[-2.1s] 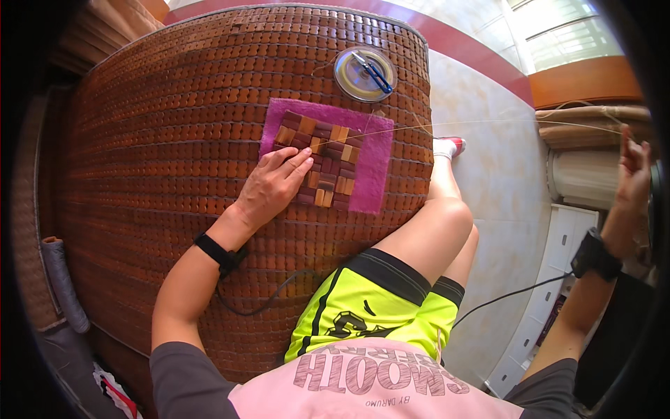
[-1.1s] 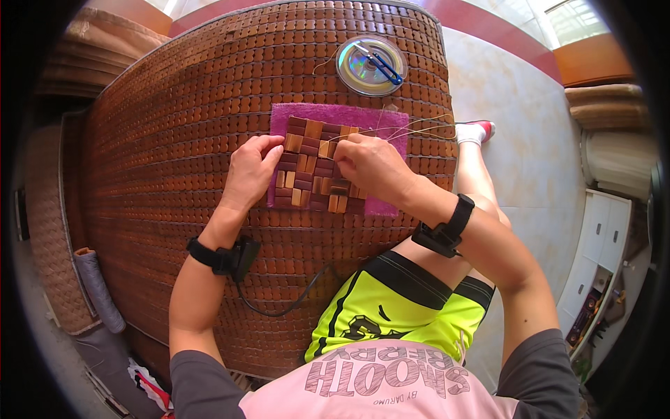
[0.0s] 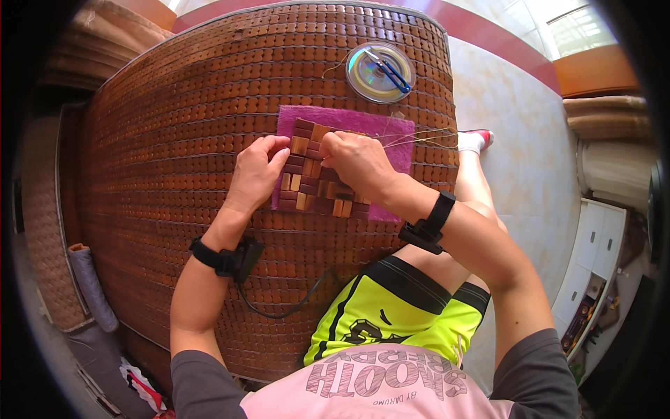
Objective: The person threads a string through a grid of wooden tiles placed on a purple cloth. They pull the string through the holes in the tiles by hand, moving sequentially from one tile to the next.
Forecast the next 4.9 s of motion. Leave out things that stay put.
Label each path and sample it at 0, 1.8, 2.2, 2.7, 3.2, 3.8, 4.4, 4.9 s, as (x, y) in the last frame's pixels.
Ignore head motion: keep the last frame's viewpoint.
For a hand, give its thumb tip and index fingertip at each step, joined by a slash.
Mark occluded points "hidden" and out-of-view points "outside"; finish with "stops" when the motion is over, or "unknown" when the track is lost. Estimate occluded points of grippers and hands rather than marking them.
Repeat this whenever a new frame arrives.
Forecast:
yellowish string with needle: (416, 137) (344, 114) (457, 118) (415, 127) (408, 126) (407, 126) (407, 125) (400, 125)
left hand: (286, 148)/(285, 140) (307, 189)/(317, 167) (307, 186)/(316, 165) (281, 146)/(282, 142) (296, 155)/(284, 145) (295, 154)/(283, 146) (276, 147)/(279, 144) (279, 147)/(281, 143)
right hand: (325, 158)/(329, 152) (368, 48)/(355, 45) (623, 124)/(618, 116) (354, 156)/(344, 151) (328, 165)/(326, 161) (323, 163)/(324, 159) (319, 159)/(323, 155) (309, 158)/(317, 153)

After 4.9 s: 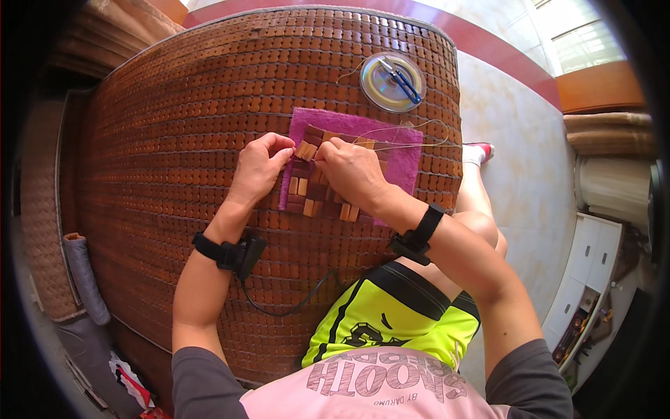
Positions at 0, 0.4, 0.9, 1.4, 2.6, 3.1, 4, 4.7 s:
wooden tile grid: (328, 178) (328, 179) (329, 178) (331, 184) (338, 173) (330, 166) (311, 191) (305, 192)
purple cloth: (351, 167) (351, 167) (351, 167) (351, 167) (351, 167) (345, 160) (306, 204) (303, 202)
yellowish string with needle: (407, 134) (405, 134) (395, 133) (407, 139) (457, 114) (464, 127) (451, 168) (468, 191)
left hand: (287, 148)/(289, 144) (289, 151)/(293, 144) (285, 142)/(287, 141) (286, 181)/(293, 173) (302, 183)/(306, 172) (391, 213)/(397, 185) (314, 200)/(320, 180) (334, 203)/(339, 165)
right hand: (317, 161)/(325, 157) (313, 161)/(322, 156) (309, 161)/(315, 147) (298, 153)/(300, 148) (632, 114)/(629, 132) (609, 119)/(603, 133) (598, 163)/(595, 169) (622, 186)/(620, 181)

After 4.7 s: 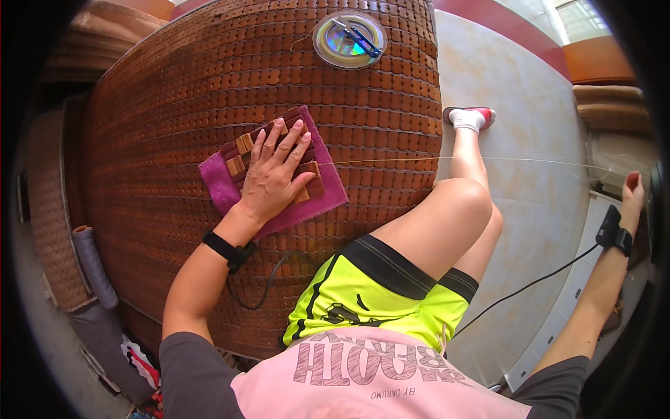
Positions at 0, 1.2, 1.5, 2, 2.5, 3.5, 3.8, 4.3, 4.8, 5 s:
yellowish string with needle: (471, 159) (384, 105) (384, 104) (387, 106) (388, 107) (390, 110) stops
left hand: (309, 174)/(309, 134) (298, 196)/(301, 166) (299, 195)/(297, 164) (300, 194)/(301, 164) (302, 195)/(308, 168) (302, 169)/(302, 160) stops
right hand: (637, 160)/(635, 154) (341, 157)/(341, 151) (339, 157)/(339, 150) (343, 161)/(336, 152) (356, 153)/(354, 148) (353, 162)/(347, 152) (350, 162)/(348, 154) (339, 166)/(337, 155) (345, 159)/(341, 150) (347, 161)/(340, 150)

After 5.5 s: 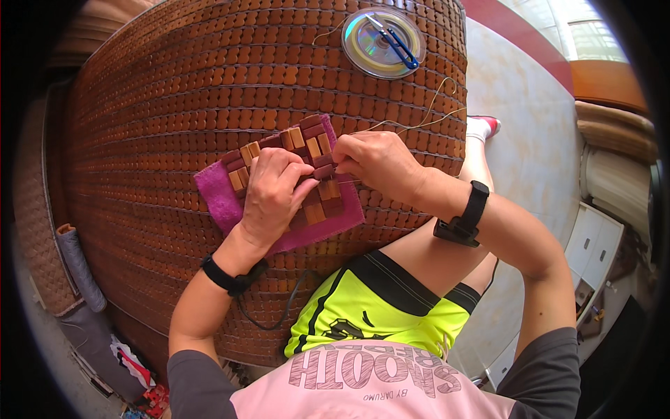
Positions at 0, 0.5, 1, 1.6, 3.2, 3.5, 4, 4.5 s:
yellowish string with needle: (414, 125) (415, 122) (408, 121) (404, 125) hidden (425, 160) (417, 130) (417, 130)
left hand: (308, 178)/(306, 171) (306, 174)/(301, 172) (311, 164)/(305, 163) (301, 189)/(297, 187) (331, 215)/(330, 174) (314, 205)/(313, 179) (283, 207)/(290, 178) unknown
right hand: (340, 169)/(344, 157) (324, 172)/(325, 161) (328, 175)/(327, 161) (329, 177)/(322, 164) unknown

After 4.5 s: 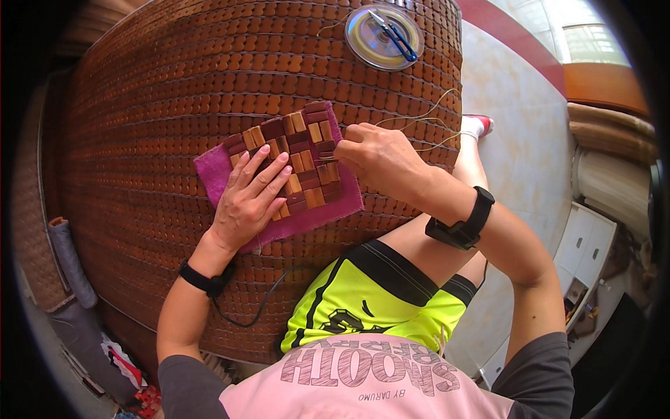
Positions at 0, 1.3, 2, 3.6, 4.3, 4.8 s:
yellowish string with needle: (417, 122) (423, 127) (421, 129) (460, 108) (414, 104) (415, 105)
right hand: (349, 165)/(346, 156) (319, 167)/(319, 157) (320, 171)/(324, 158) unknown

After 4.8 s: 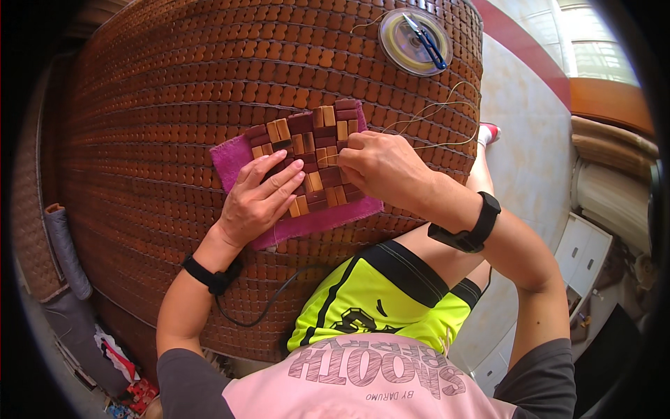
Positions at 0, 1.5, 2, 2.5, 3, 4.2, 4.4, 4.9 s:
yellowish string with needle: (440, 111) (436, 119) (433, 125) (310, 165) (473, 114) (419, 117) stops
left hand: (292, 196)/(299, 175) (292, 177)/(289, 169) (287, 173)/(281, 170) (305, 201)/(310, 179) (304, 199)/(310, 176) (271, 191)/(278, 178) stops
right hand: (347, 171)/(343, 164) (327, 169)/(331, 162) (300, 175)/(298, 164) (292, 104)/(284, 102) unknown

